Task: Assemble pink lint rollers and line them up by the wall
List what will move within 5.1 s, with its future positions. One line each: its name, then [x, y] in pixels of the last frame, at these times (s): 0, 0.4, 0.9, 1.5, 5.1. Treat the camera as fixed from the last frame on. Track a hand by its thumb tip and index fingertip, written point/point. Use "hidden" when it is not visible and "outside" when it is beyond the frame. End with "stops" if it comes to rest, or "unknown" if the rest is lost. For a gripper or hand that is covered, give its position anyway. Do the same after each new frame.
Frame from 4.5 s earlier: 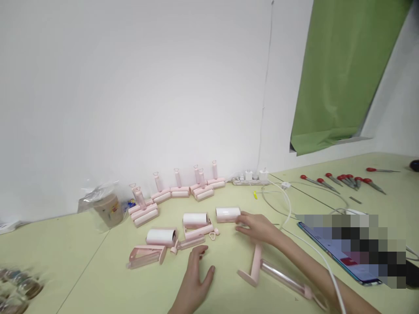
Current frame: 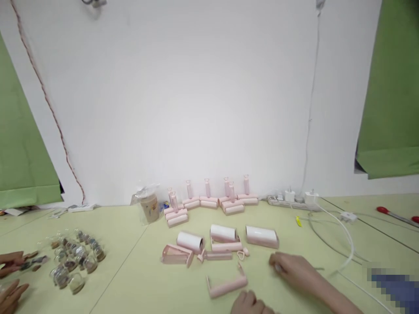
pink U-shaped roller bracket: [228, 286] [221, 287] [238, 265] [231, 262] [231, 262]
clear pink roller handle: [261, 282] [273, 270] [262, 256] [263, 252] [263, 252]
thin metal pry tool: [302, 269] [298, 265] [293, 260] hidden hidden
pink lint roller frame with handle: [232, 202] [232, 202] [232, 202] hidden outside
clear plastic roller cover: [234, 209] [234, 209] [234, 209] hidden [254, 285]
right hand: [276, 266]/[267, 269] [274, 269]/[269, 261] [267, 257]/[270, 263] unknown

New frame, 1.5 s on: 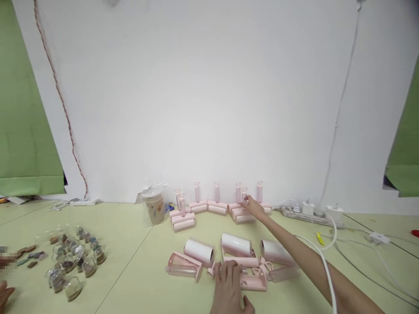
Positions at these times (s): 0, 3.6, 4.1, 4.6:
left hand: [250, 299]/[246, 272] outside outside outside

